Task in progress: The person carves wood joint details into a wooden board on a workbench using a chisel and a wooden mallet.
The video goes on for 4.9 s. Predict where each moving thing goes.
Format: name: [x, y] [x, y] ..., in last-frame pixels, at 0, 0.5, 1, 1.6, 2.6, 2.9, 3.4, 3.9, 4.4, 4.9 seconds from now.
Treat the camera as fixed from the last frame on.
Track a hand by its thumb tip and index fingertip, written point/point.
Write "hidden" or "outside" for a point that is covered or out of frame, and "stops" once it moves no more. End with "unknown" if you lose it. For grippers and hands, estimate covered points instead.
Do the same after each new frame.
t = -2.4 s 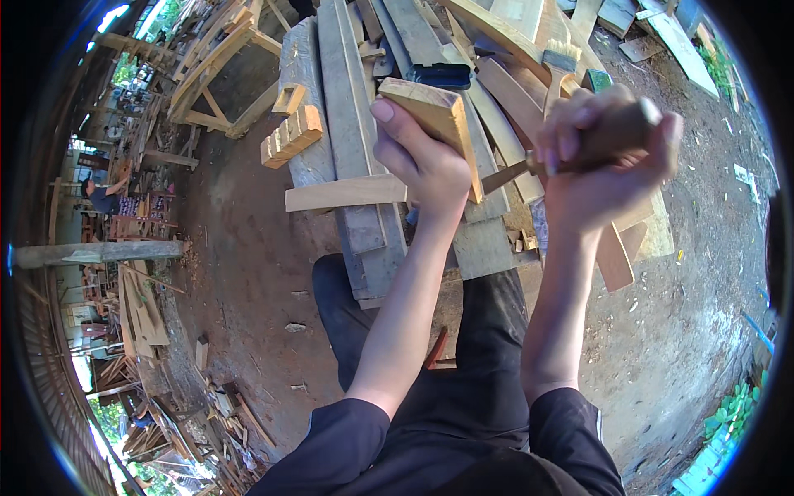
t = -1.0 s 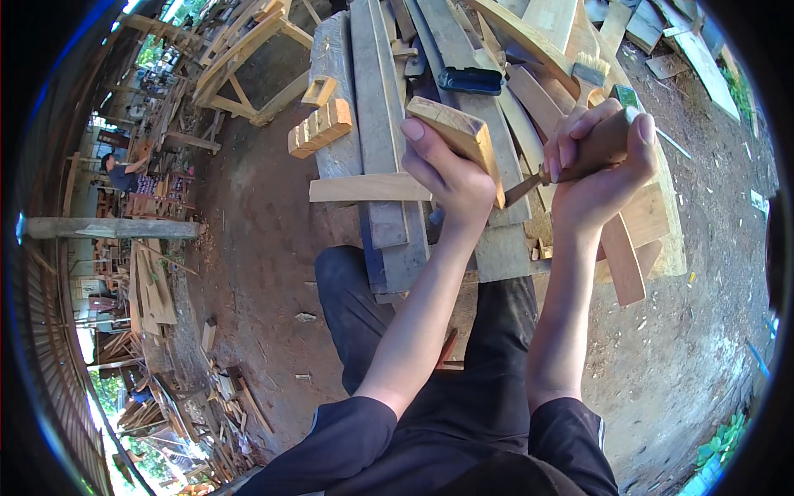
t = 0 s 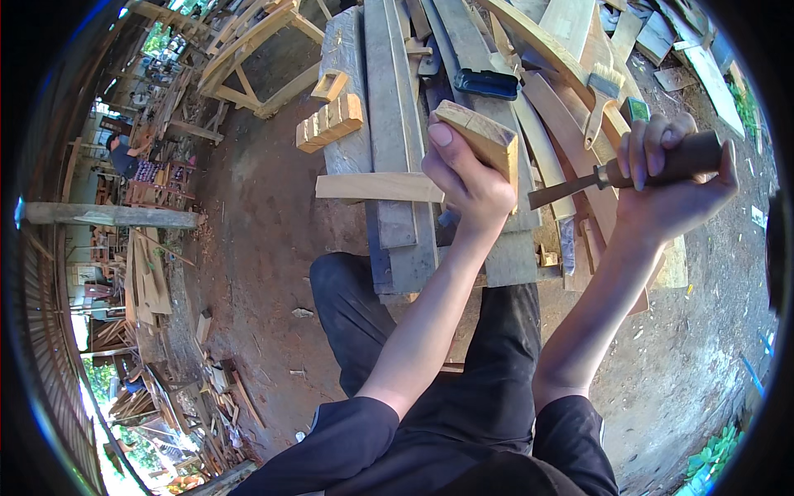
wooden-handled chisel: [610, 175] [562, 182] [616, 176] [596, 188] [581, 196] [577, 186] [562, 189] [554, 188] [542, 172] [552, 175]
left hand: [435, 122]/[475, 131] [450, 128]/[471, 142] [431, 128]/[470, 144] [414, 134]/[457, 144] [417, 148]/[460, 143] [427, 149]/[447, 125] [432, 139]/[464, 136] [441, 131]/[469, 134] [469, 142]/[468, 142] [446, 136]/[473, 140]
right hand: [715, 145]/[656, 141] [664, 119]/[595, 136] [733, 151]/[672, 144] [728, 192]/[659, 161] [686, 181]/[620, 165] [675, 149]/[613, 149] [640, 142]/[586, 148] [623, 144]/[567, 150] [580, 130]/[535, 154] [600, 135]/[546, 153]

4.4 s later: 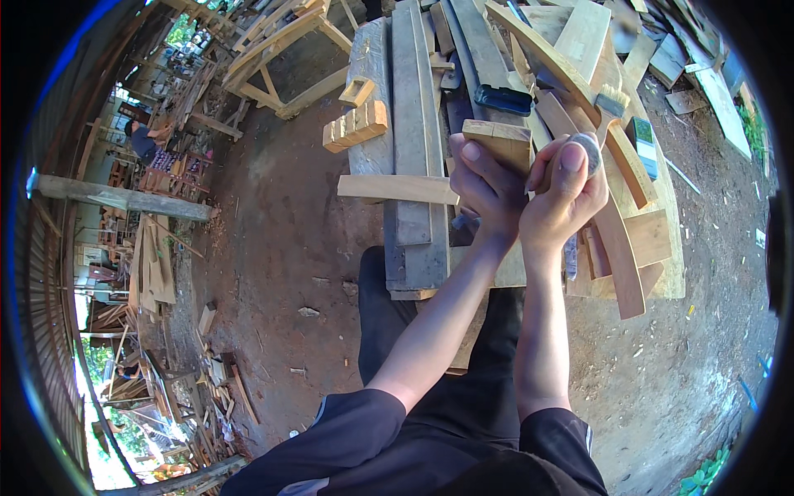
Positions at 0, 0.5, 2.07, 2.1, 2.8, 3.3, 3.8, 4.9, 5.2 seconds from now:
short light wooden board: [506, 149] [510, 153] [513, 184] [513, 183] [505, 176] [496, 174] [512, 181] [460, 171] [486, 175]
wooden-handled chisel: [548, 177] [558, 181] [551, 148] [554, 149] [580, 191] [572, 177] [550, 178] [522, 151] [499, 140]
left hand: [487, 150]/[485, 151] [467, 143]/[489, 149] [502, 124]/[514, 102] [500, 121]/[520, 101] [476, 98]/[507, 99] [462, 83]/[484, 98] [479, 89]/[501, 102] [402, 111]/[422, 112] [434, 90]/[458, 103]
right hand: [581, 141]/[544, 163] [599, 145]/[553, 162] [558, 118]/[549, 130] [566, 118]/[553, 130] [676, 146]/[629, 153] [662, 128]/[615, 137] [586, 106]/[562, 146] [637, 93]/[577, 106] [567, 34]/[534, 78]

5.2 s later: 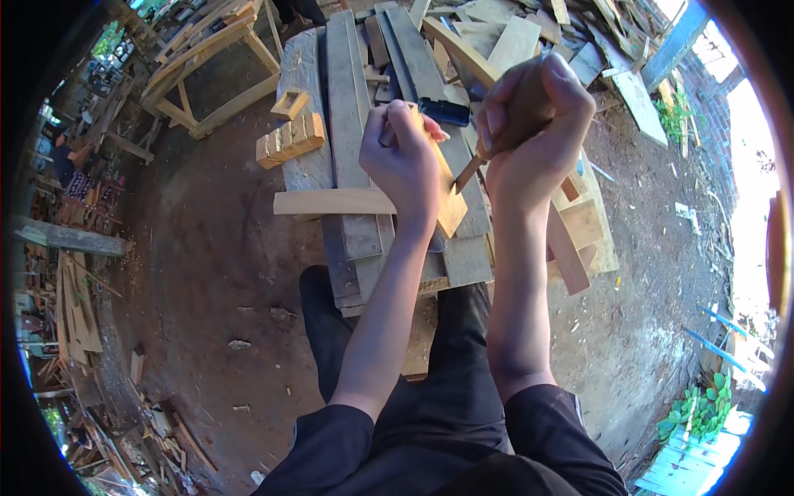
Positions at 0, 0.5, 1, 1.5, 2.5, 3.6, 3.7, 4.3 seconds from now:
short light wooden board: [444, 184] [451, 184] [457, 185] [451, 184] [440, 182] [475, 188] [480, 191] [481, 194]
wooden-handled chisel: [485, 151] [476, 133] [525, 169] [496, 181] [500, 170] [562, 253] [563, 262] [554, 277]
left hand: [398, 101]/[418, 115] [428, 107]/[444, 119] [423, 103]/[441, 115] [434, 106]/[452, 117] [399, 106]/[421, 111] [455, 110]/[468, 121] [460, 114]/[473, 127] [466, 119]/[475, 132]
right hand: [560, 70]/[518, 99] [502, 82]/[473, 120] [626, 131]/[584, 133] [539, 122]/[506, 139] [541, 110]/[509, 128] [661, 249]/[636, 259] [661, 255]/[636, 266] [651, 253]/[632, 269]

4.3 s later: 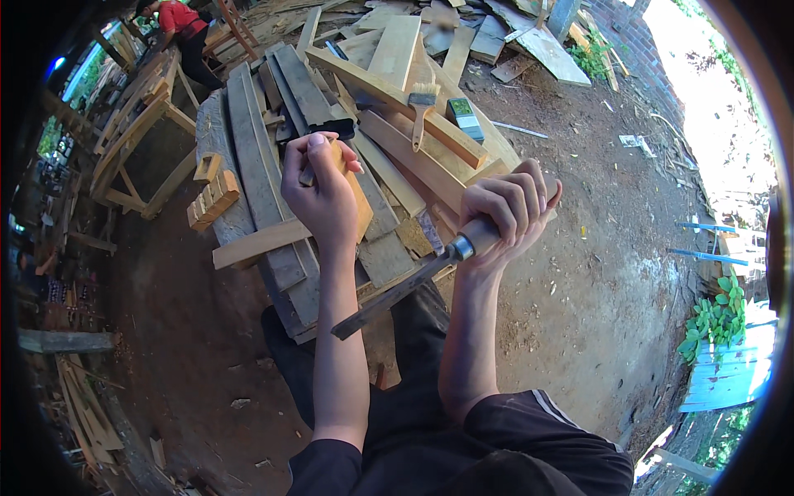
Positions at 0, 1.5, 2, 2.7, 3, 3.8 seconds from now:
short light wooden board: [357, 195] [356, 198] [345, 195] stops
wooden-handled chisel: [462, 247] [469, 221] [400, 177] [402, 154] [409, 147] [417, 127]
left hand: [316, 135]/[334, 141] [310, 131]/[330, 137] [297, 129]/[318, 134] [287, 128]/[310, 131] [288, 127]/[310, 131] [298, 129]/[320, 133]
right hand: [565, 183]/[544, 207] [606, 195]/[563, 203] [478, 108]/[435, 125] [477, 81]/[439, 103] [477, 72]/[440, 93] [502, 45]/[444, 76]

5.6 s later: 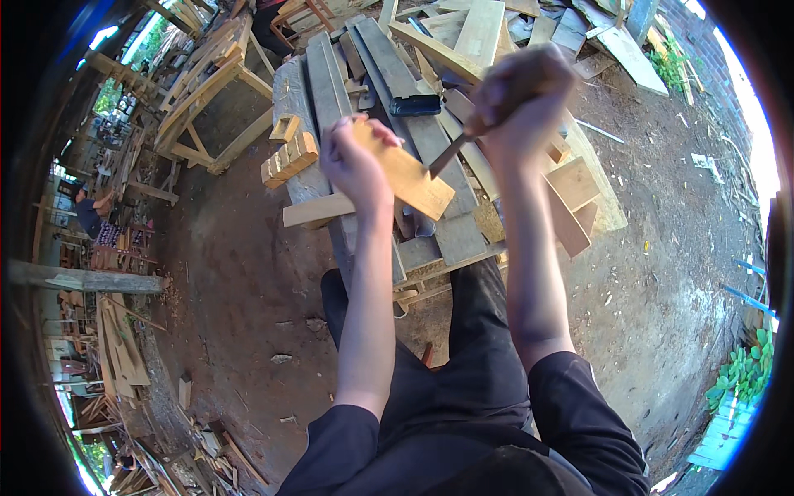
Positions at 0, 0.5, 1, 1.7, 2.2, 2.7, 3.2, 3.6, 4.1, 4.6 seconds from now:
short light wooden board: [404, 172] [440, 170] [433, 169] [435, 168] [434, 169] [436, 168] [440, 169] [443, 175] [407, 197] [372, 219]
wooden-handled chisel: [478, 125] [459, 149] [490, 144] [488, 148] [493, 144] [555, 129] [502, 146] [503, 159] stops
left hand: [337, 122]/[354, 122] [399, 100]/[415, 104] [385, 104]/[406, 109] [389, 102]/[409, 109] [395, 102]/[414, 109] [389, 100]/[411, 107] [402, 102]/[423, 110] [414, 103]/[432, 110] [455, 108]/[460, 118] [445, 180]/[441, 181]
right hand: [577, 48]/[516, 64] [494, 72]/[468, 111] [559, 80]/[517, 104] [560, 90]/[516, 106] [578, 85]/[534, 104] [658, 99]/[605, 93] [576, 95]/[525, 112] [598, 119]/[555, 123] [562, 117]/[522, 133] [572, 112]/[531, 129]

